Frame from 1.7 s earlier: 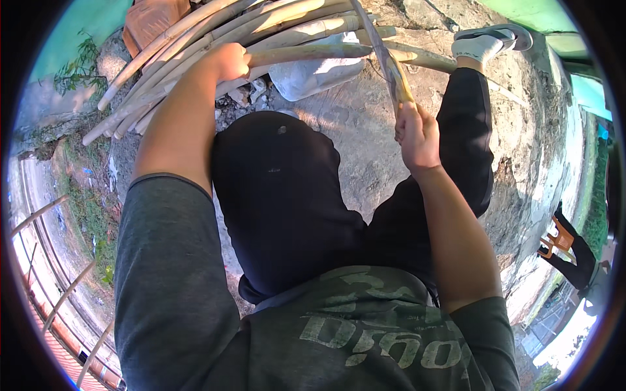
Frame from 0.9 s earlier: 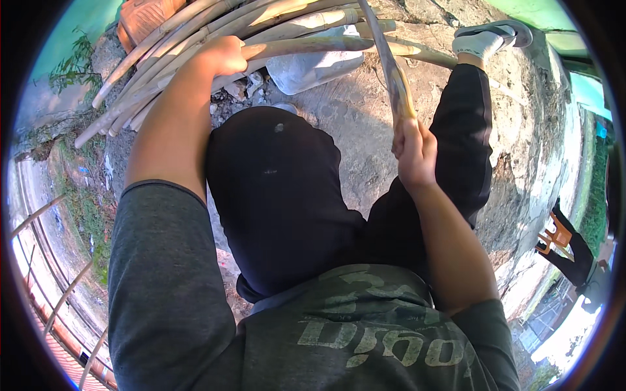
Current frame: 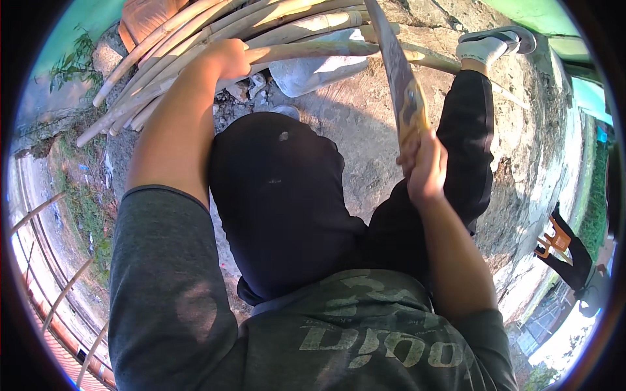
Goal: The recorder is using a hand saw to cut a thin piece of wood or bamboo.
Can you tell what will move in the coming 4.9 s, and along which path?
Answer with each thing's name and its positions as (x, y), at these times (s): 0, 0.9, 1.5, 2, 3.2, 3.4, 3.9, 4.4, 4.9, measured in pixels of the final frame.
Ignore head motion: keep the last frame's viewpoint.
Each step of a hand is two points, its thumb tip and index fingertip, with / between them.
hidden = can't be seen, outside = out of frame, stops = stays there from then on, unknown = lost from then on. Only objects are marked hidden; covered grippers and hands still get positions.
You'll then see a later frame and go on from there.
hand saw with yellow handle: (402, 83) (405, 80) (402, 82) (411, 116) (402, 86) (403, 107) (407, 93) (396, 66) (402, 102)
right hand: (431, 122)/(415, 147) (430, 129)/(412, 152) (433, 129)/(416, 150) (441, 166)/(421, 188) (428, 124)/(414, 149) (429, 159)/(414, 185) (440, 129)/(422, 154) (428, 107)/(415, 129) (428, 159)/(408, 178)

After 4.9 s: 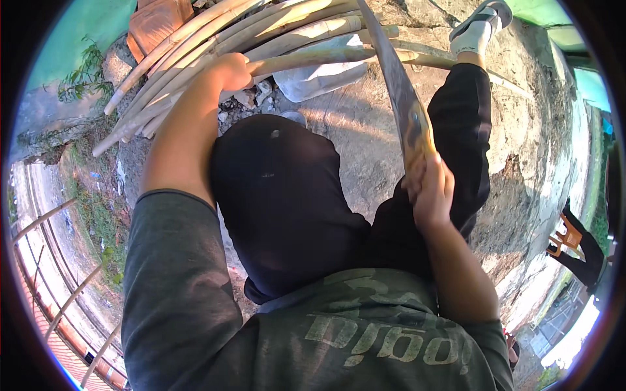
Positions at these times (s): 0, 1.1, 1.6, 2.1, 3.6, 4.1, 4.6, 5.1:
hand saw with yellow handle: (403, 100) (441, 83) (435, 92) (419, 105) (405, 84) (395, 62) (401, 92) (416, 103)
long bamboo pole: (323, 57) (339, 53) (344, 56) (336, 55) (337, 57) (335, 57) (329, 60) (340, 58)
left hand: (246, 75)/(244, 68) (265, 74)/(259, 55) (272, 70)/(259, 67) (273, 71)/(257, 63) (264, 69)/(259, 64) (268, 75)/(266, 70) (265, 73)/(261, 67) (267, 69)/(263, 65)
right hand: (431, 155)/(413, 175) (478, 144)/(449, 160) (489, 165)/(443, 165) (475, 166)/(434, 176) (439, 130)/(419, 158) (429, 102)/(413, 128) (440, 150)/(420, 177) (465, 166)/(437, 183)

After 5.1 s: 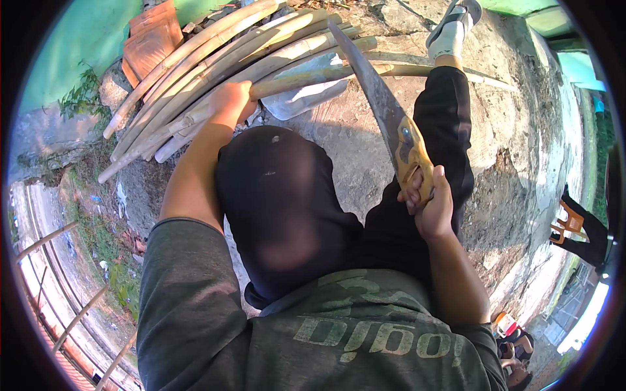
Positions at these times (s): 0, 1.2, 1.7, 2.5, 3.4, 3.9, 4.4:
hand saw with yellow handle: (385, 109) (410, 84) (414, 89) (416, 84) (414, 84) (410, 79) (409, 79)
long bamboo pole: (317, 76) (334, 68) (333, 73) (337, 71) (322, 75) (297, 79) (295, 79)
left hand: (249, 94)/(246, 91) (239, 88)/(226, 59) (314, 50)/(299, 42) (324, 74)/(316, 68) (330, 74)/(321, 67) (340, 77)/(326, 68) (340, 77)/(328, 68)
right hand: (440, 161)/(415, 182) (459, 124)/(423, 139) (468, 122)/(436, 133) (474, 122)/(443, 134) (479, 122)/(446, 133) stops

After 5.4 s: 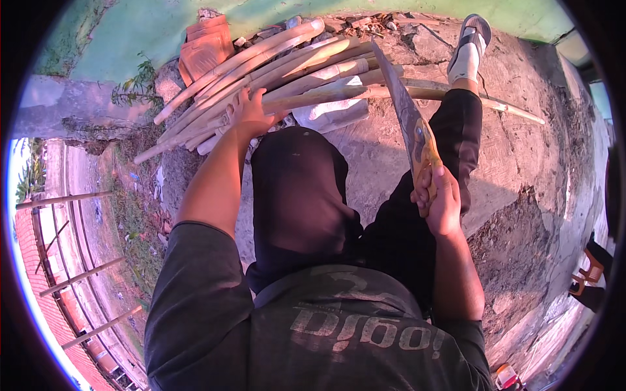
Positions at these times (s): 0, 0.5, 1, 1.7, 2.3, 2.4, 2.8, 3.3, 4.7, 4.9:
hand saw with yellow handle: (410, 119) (396, 125) (393, 130) (382, 113) (390, 142) (388, 138) (391, 140) (395, 146) (396, 137) (391, 128)
left hand: (286, 109)/(262, 87) (283, 106)/(264, 97) (284, 105)/(262, 98) (286, 110)/(266, 104) (285, 107)/(262, 105) (286, 108)/(264, 105) (287, 109)/(264, 109) (284, 108)/(264, 105) (289, 114)/(271, 96) (282, 111)/(271, 104)
right hand: (443, 161)/(427, 180) (442, 177)/(425, 196) (435, 183)/(421, 203) (408, 151)/(397, 175) (423, 195)/(408, 218) (420, 184)/(405, 209) (426, 197)/(411, 219) (431, 191)/(414, 216) (442, 183)/(420, 206) (432, 175)/(415, 199)

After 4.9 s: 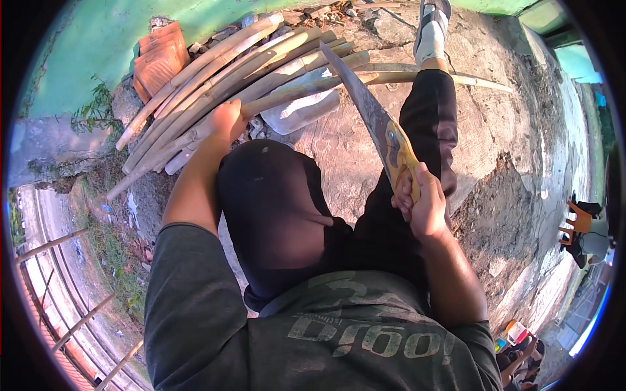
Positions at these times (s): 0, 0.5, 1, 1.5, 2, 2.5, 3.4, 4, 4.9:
hand saw with yellow handle: (375, 117) (374, 111) (381, 114) (378, 115) (376, 108) (455, 137) (516, 139) (507, 173) (530, 202)
long bamboo pole: (307, 88) (307, 85) (309, 86) (313, 85) (310, 86) (299, 87) (290, 91) (322, 49) (325, 61)
left hand: (249, 114)/(237, 108) (251, 118)/(245, 115) (244, 113)/(237, 109) (253, 114)/(243, 109) (254, 116)/(242, 110) (244, 105)/(237, 99) (262, 129)/(248, 123) (226, 81)/(212, 70) (143, 122)/(128, 112)
right hand: (424, 160)/(409, 186) (418, 151)/(402, 177) (434, 160)/(415, 183) (433, 151)/(418, 177) (435, 134)/(425, 159) (504, 219)/(477, 240) (558, 301)/(519, 312) (491, 196)/(485, 197) (447, 104)/(467, 54)

